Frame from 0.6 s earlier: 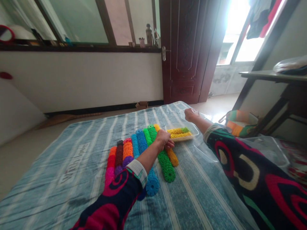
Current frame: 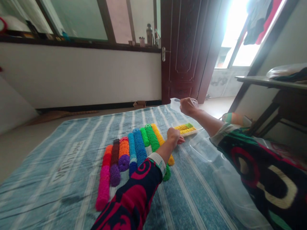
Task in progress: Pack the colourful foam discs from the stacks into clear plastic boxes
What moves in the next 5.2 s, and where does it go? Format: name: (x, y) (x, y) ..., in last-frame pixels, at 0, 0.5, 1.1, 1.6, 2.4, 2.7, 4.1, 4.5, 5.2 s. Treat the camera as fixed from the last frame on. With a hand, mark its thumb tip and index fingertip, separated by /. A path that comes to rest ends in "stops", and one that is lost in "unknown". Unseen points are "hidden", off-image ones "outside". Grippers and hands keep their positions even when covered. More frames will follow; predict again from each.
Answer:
clear plastic box: (182, 105) (169, 114) (134, 213) outside outside outside outside stops
right hand: (181, 107)/(182, 105) (171, 112)/(171, 114) outside outside (173, 179)/(175, 185) (176, 167)/(174, 166) (175, 166)/(172, 160) stops

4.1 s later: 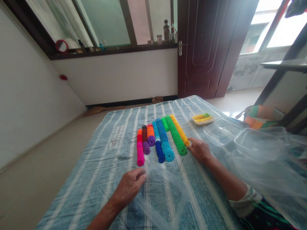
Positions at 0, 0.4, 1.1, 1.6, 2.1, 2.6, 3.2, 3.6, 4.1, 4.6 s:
left hand: (147, 175)/(146, 182) (148, 175)/(148, 181) (147, 176)/(147, 182) (147, 176)/(147, 182) (147, 176)/(147, 182) (147, 176)/(147, 182) (147, 175)/(147, 181) (147, 173)/(148, 179) (146, 171)/(146, 177) (146, 170)/(147, 167)

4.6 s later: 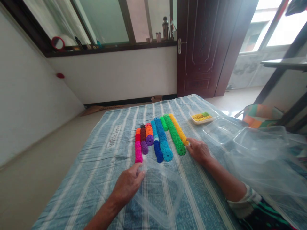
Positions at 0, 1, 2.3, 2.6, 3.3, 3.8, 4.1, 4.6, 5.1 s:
left hand: (143, 171)/(145, 167) (174, 135)/(172, 135) unknown
right hand: (188, 145)/(186, 143) (183, 152)/(182, 143) (183, 151)/(182, 144) stops

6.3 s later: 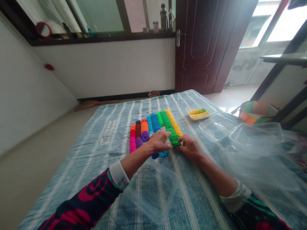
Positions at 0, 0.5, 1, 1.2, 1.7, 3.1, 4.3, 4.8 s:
bunch of green foam discs: (175, 140) (175, 144) (174, 145) (172, 149) (151, 173) (137, 189) (135, 186) (134, 183)
left hand: (170, 147)/(170, 138) (162, 151)/(164, 145) (172, 151)/(174, 152) (170, 154)/(173, 155) (151, 178)/(156, 175) (132, 182)/(136, 189) (135, 184)/(138, 172) (132, 181)/(133, 168)
right hand: (179, 146)/(178, 143) (176, 148)/(177, 146) (173, 151)/(176, 149) (171, 154)/(171, 150) (153, 177)/(145, 175) (141, 186)/(135, 182) (140, 183)/(136, 177) (181, 142)/(180, 136)

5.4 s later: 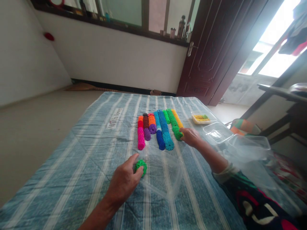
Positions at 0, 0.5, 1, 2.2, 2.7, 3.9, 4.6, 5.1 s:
bunch of green foam discs: (178, 135) (178, 134) (178, 135) (144, 177) (143, 177) (146, 173) stops
left hand: (141, 165)/(141, 154) (142, 165)/(140, 154) (142, 165)/(140, 155) (144, 171)/(143, 155) (146, 171)/(144, 156) (144, 167)/(139, 155) stops
right hand: (182, 139)/(179, 133) (181, 138)/(179, 135) (181, 137)/(177, 134) (152, 172)/(149, 172) (151, 172)/(138, 164) (180, 138)/(177, 132) (181, 136)/(178, 133) (182, 136)/(182, 137)

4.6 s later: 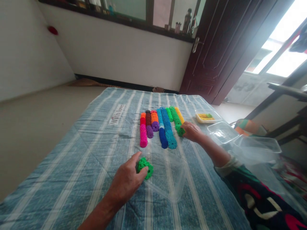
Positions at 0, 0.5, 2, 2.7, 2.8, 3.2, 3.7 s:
bunch of green foam discs: (180, 131) (183, 133) (151, 173) stops
left hand: (146, 165)/(142, 153) (146, 166)/(142, 153) (149, 174)/(144, 153) (150, 170)/(144, 152) (150, 170)/(144, 152) stops
right hand: (184, 135)/(181, 131) (185, 135)/(185, 135) (153, 177)/(149, 173) (153, 173)/(150, 170) (153, 173)/(150, 169) (158, 172)/(150, 163) (178, 140)/(175, 137)

